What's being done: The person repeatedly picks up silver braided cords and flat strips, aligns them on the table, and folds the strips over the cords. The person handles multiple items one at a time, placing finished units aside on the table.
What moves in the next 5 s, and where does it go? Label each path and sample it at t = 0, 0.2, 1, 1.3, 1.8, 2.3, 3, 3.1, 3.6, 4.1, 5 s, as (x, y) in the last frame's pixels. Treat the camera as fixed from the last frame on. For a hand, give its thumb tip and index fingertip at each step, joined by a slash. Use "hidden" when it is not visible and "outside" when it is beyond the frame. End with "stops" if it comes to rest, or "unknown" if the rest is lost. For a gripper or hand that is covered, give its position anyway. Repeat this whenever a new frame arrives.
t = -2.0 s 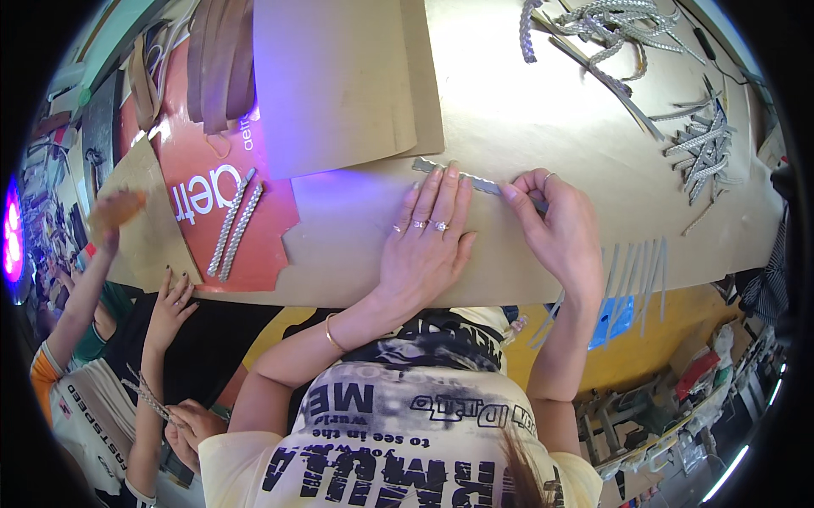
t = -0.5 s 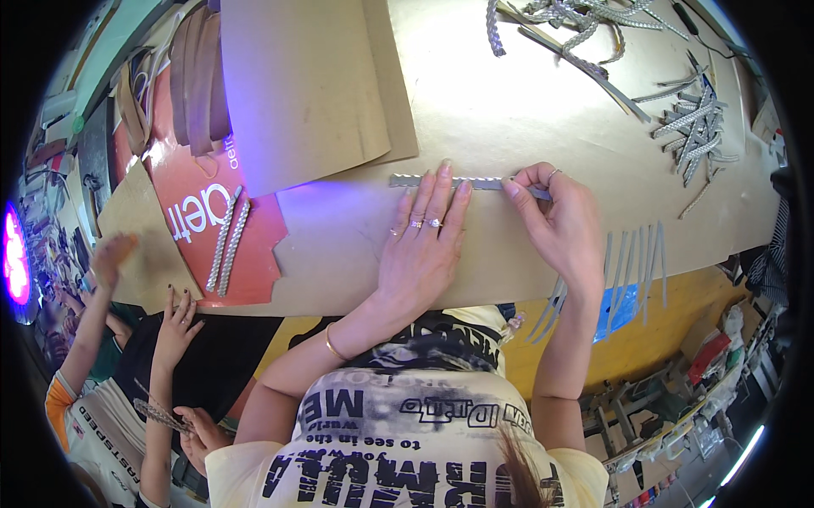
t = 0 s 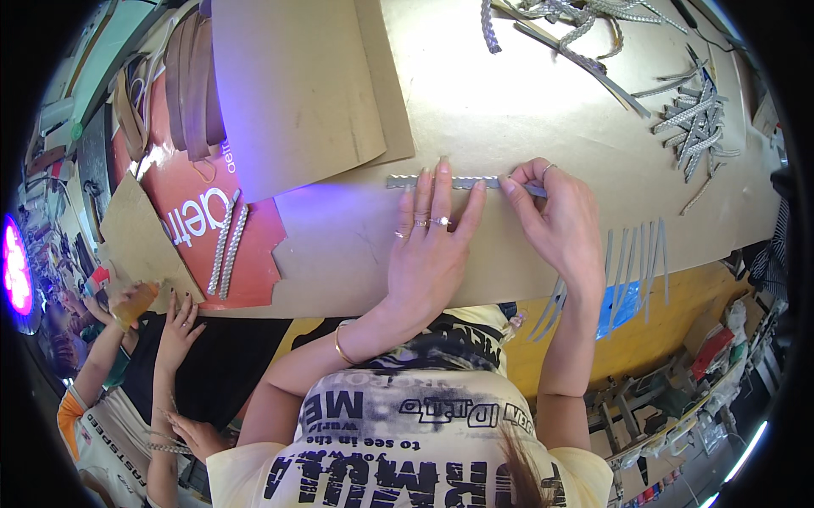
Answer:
left hand: (452, 231)/(473, 183) (455, 227)/(484, 183) (466, 228)/(491, 179) (476, 221)/(501, 175) (483, 226)/(494, 177) (480, 228)/(502, 177) (483, 227)/(503, 176) (484, 226)/(503, 176) (502, 224)/(522, 167) (507, 222)/(522, 169) unknown
right hand: (510, 181)/(518, 186) (510, 182)/(519, 189) (528, 172)/(536, 176) (532, 173)/(544, 180) (530, 183)/(539, 183) (544, 161)/(550, 169) (543, 160)/(550, 168) (543, 161)/(548, 170) (544, 163)/(550, 170) (562, 163)/(561, 171) (565, 167)/(567, 171)

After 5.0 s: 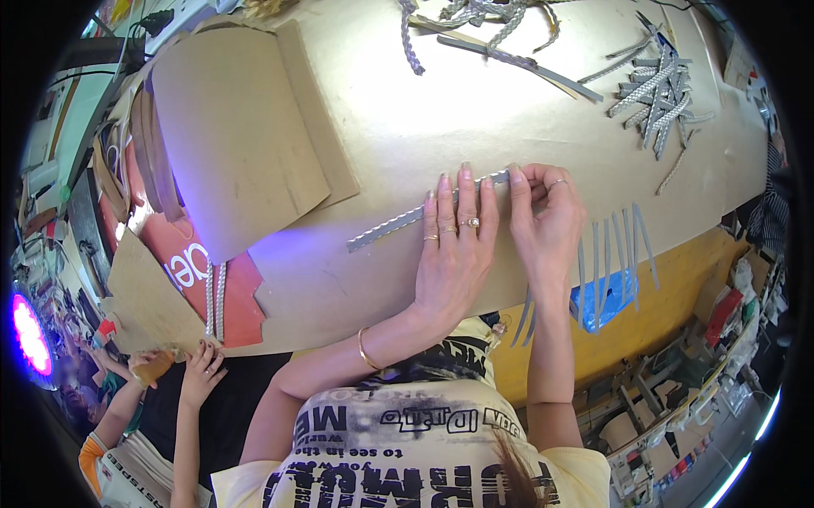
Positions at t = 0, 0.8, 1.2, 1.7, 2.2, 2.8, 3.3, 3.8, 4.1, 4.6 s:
silver braided cord with flat gray strip: (430, 208) (434, 207) (432, 204) (426, 203) (432, 201) (394, 192) (175, 153) (195, 144) (197, 154) (185, 165)
right hand: (517, 171)/(522, 175) (517, 198)/(520, 170) (513, 204)/(510, 169) (516, 197)/(513, 166) (483, 196)/(490, 174) (500, 253)/(501, 221) (277, 175)/(288, 175) (254, 171)/(270, 174) (250, 183)/(275, 197) (269, 187)/(288, 205)

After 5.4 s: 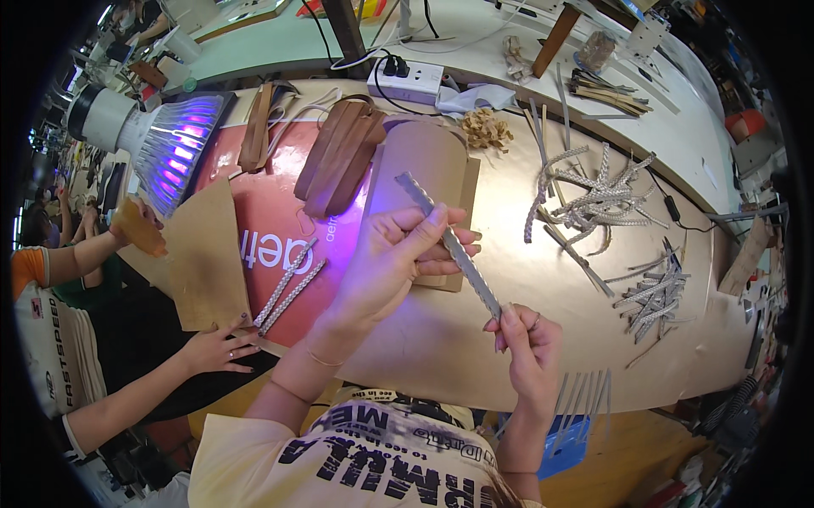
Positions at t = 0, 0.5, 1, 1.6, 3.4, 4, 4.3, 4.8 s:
silver braided cord with flat gray strip: (452, 244) (479, 257) (492, 250) (514, 264) (676, 330) (663, 332) stops
left hand: (437, 208)/(462, 213) (486, 240)/(485, 214) (507, 271)/(499, 281) (519, 271)/(526, 274) (496, 317)/(504, 299) (485, 344)/(495, 335) (492, 355)/(502, 348) (487, 344)/(500, 327)
right hand: (505, 309)/(487, 327) (503, 305)/(501, 305) (509, 303)/(489, 314) (520, 319)/(498, 323) (655, 349)/(651, 345) (635, 365)/(638, 361) (629, 356)/(637, 355) (615, 327)/(635, 319)

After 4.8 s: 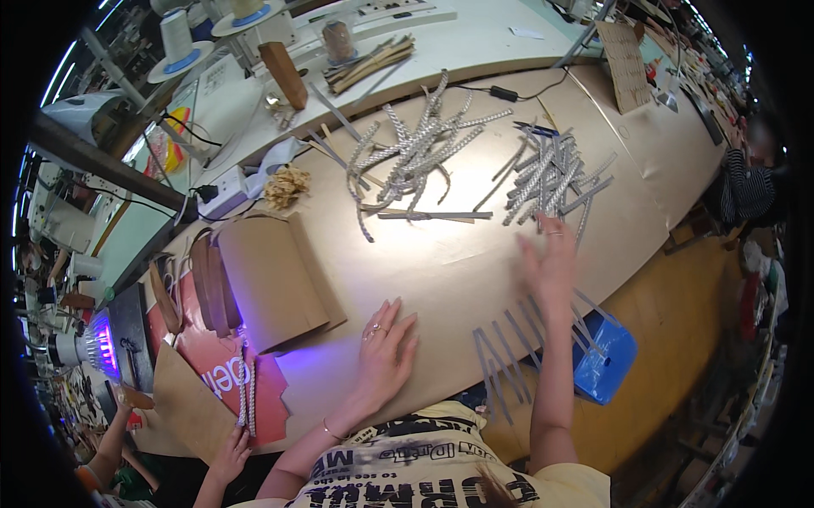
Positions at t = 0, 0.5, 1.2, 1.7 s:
left hand: (412, 341)/(412, 320) (355, 278)/(354, 235) (414, 131)/(408, 120) (407, 134)/(397, 115)
right hand: (523, 237)/(538, 213) (456, 154)/(467, 141) (484, 142)/(496, 140) (469, 127)/(475, 130)

